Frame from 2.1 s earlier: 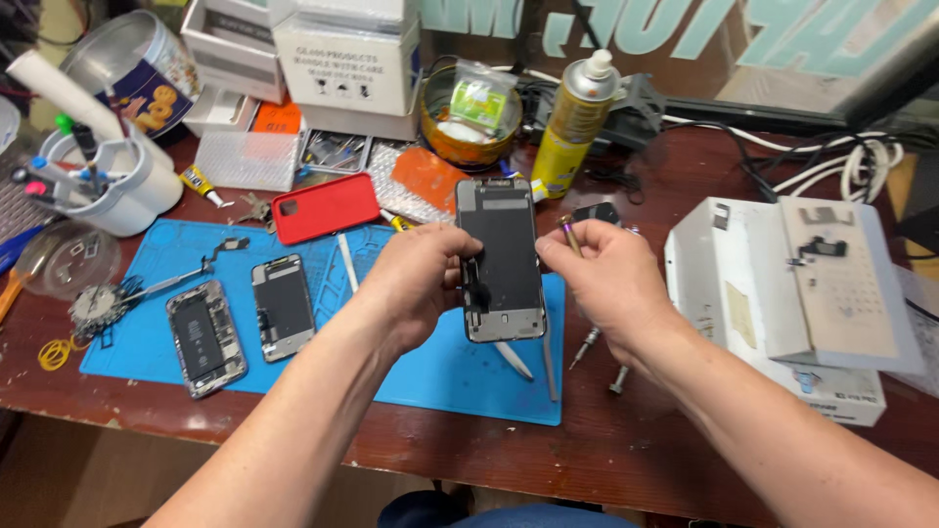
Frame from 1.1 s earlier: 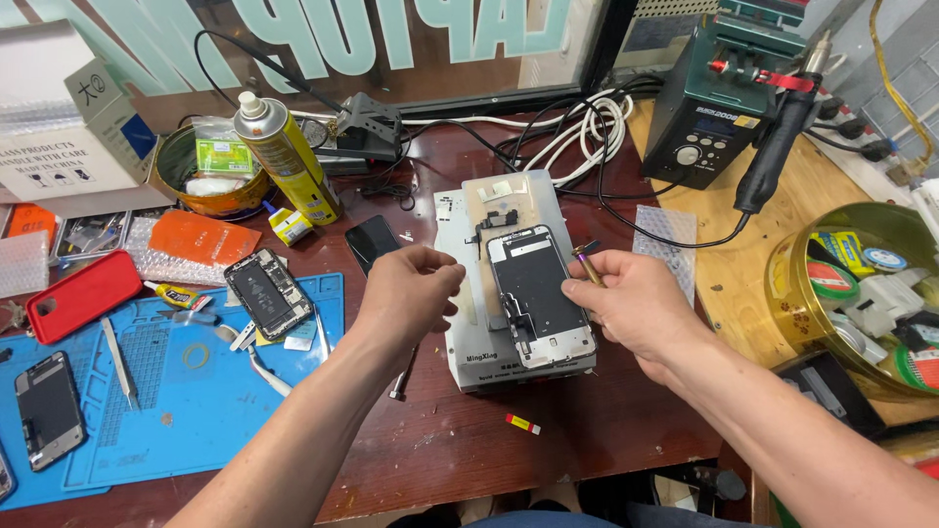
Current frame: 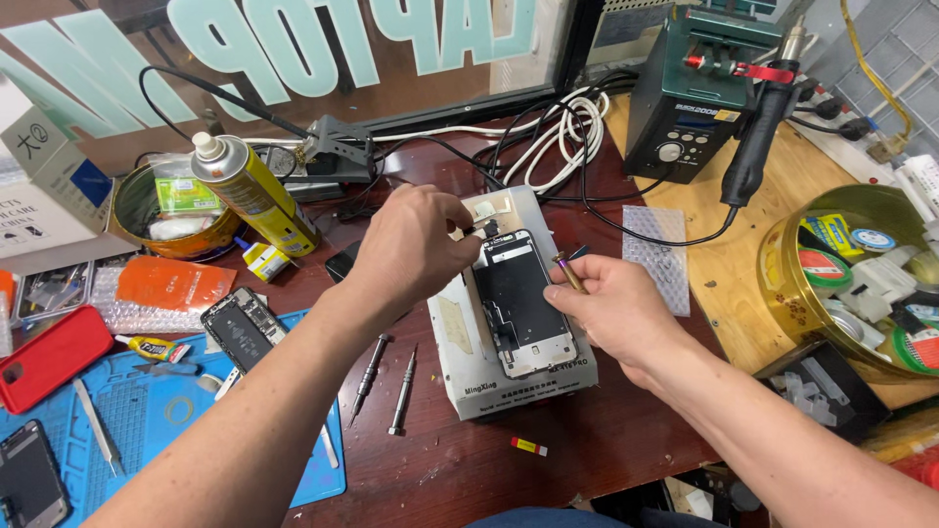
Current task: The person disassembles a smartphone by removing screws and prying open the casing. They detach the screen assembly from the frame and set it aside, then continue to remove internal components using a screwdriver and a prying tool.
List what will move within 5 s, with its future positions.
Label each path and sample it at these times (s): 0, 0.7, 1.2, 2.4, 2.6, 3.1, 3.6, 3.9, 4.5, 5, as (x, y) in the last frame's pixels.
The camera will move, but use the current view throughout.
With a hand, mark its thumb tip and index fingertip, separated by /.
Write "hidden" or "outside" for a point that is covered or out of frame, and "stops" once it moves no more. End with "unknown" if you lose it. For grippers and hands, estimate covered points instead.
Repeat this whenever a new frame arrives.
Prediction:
gold screwdriver with purple cap: (571, 276) (567, 282) (575, 266) (536, 222) (588, 208) (584, 166) (555, 168) (548, 169) (548, 172) (559, 167)
small black flex cable part: (486, 229) (495, 241) (496, 242) (499, 245) (505, 241) (497, 244) stops
left hand: (471, 241)/(459, 227) (489, 247)/(482, 236) (494, 249)/(488, 236) (496, 259)/(494, 244) (499, 265)/(490, 257) (476, 222)/(464, 205) (397, 248)/(397, 242) (381, 331)/(380, 332) (448, 246)/(451, 253) (485, 211)/(478, 210)
right hand: (549, 293)/(548, 285) (542, 295)/(557, 293) (552, 273)/(558, 275) (506, 233)/(522, 243) (567, 175)/(562, 185) (574, 167)/(585, 149) (542, 176)/(588, 122) (533, 173)/(550, 159) (529, 179)/(578, 125) (548, 154)/(594, 132)

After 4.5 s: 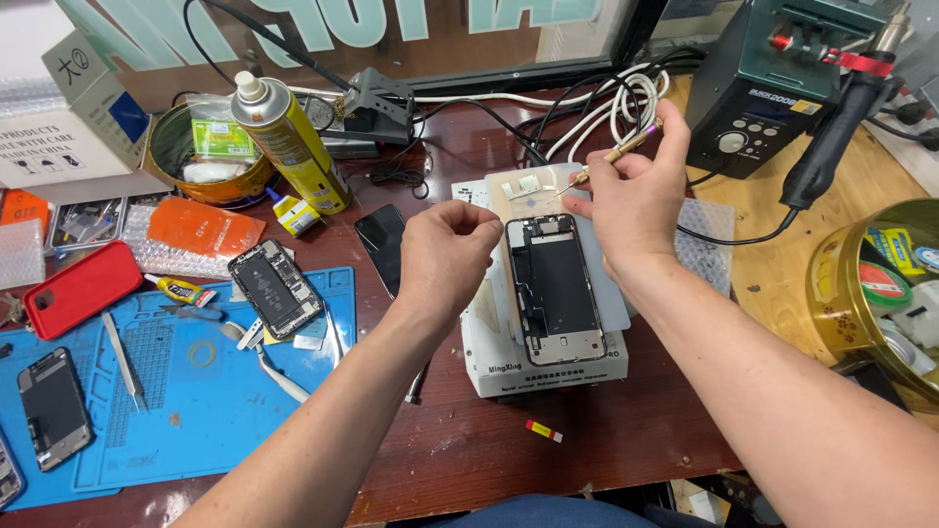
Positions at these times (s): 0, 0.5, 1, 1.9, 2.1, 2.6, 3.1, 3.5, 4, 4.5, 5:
gold screwdriver with purple cap: (613, 154) (629, 150) (634, 154) (421, 190) (426, 188) (447, 242) (430, 278) (418, 367) (423, 348) (423, 348) hidden
gray metal screwdriver: (420, 381) (420, 381) (420, 381) (420, 381) (420, 381) (420, 381) (415, 341) (318, 339) (343, 283) (811, 25) (756, 57)
left hand: (495, 223)/(496, 231) (543, 190)/(533, 188) (577, 178)/(571, 175) (384, 293)/(381, 297) (403, 262)/(403, 267) (393, 325)/(393, 323) (417, 364)/(427, 362) (345, 305)/(337, 307) (375, 238)/(388, 236) (575, 183)/(574, 182) (589, 191)/(584, 187)
right hand: (590, 160)/(653, 105) (619, 134)/(671, 114) (636, 133)/(681, 112) (424, 217)/(417, 195) (432, 220)/(429, 199) (444, 252)/(445, 232) (442, 289)/(429, 225) (433, 339)/(438, 341) (410, 252)/(387, 232) (724, 85)/outside (661, 101)/outside

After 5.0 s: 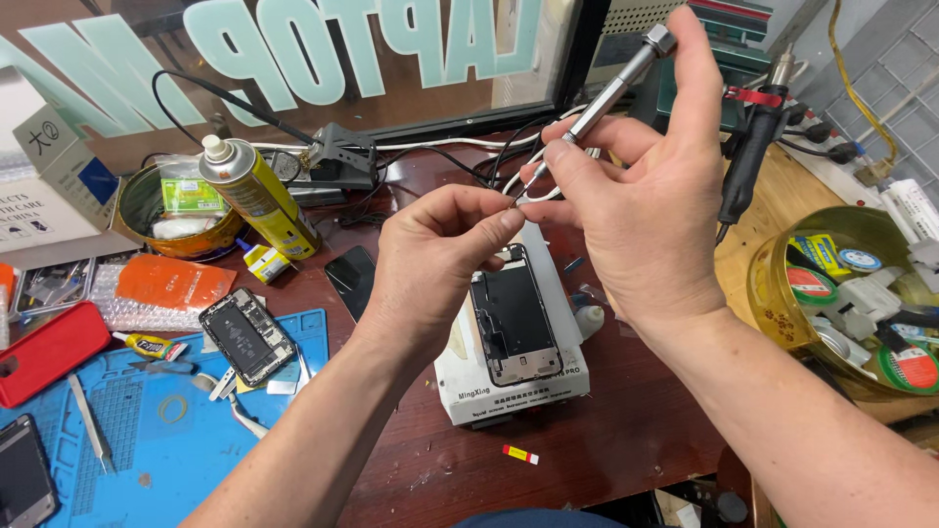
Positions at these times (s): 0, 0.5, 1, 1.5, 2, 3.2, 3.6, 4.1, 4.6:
gray metal screwdriver: (599, 109) (583, 112) (585, 120) (587, 127) (589, 185) (562, 196) (560, 194) (559, 197) (581, 214)
left hand: (515, 216)/(513, 214) (510, 217)/(506, 218) (512, 221)/(508, 220) (514, 226)/(509, 221) (514, 285)/(507, 249) (513, 293)/(507, 258) (513, 293)/(507, 258) (513, 293)/(507, 259) (514, 279)/(505, 259)
right hand: (553, 141)/(674, 10) (543, 145)/(657, 19) (547, 156)/(657, 32) (551, 159)/(657, 39) (566, 194)/(589, 171) (546, 220)/(584, 146) (545, 217)/(584, 143) (546, 217)/(582, 145) (562, 221)/(622, 178)

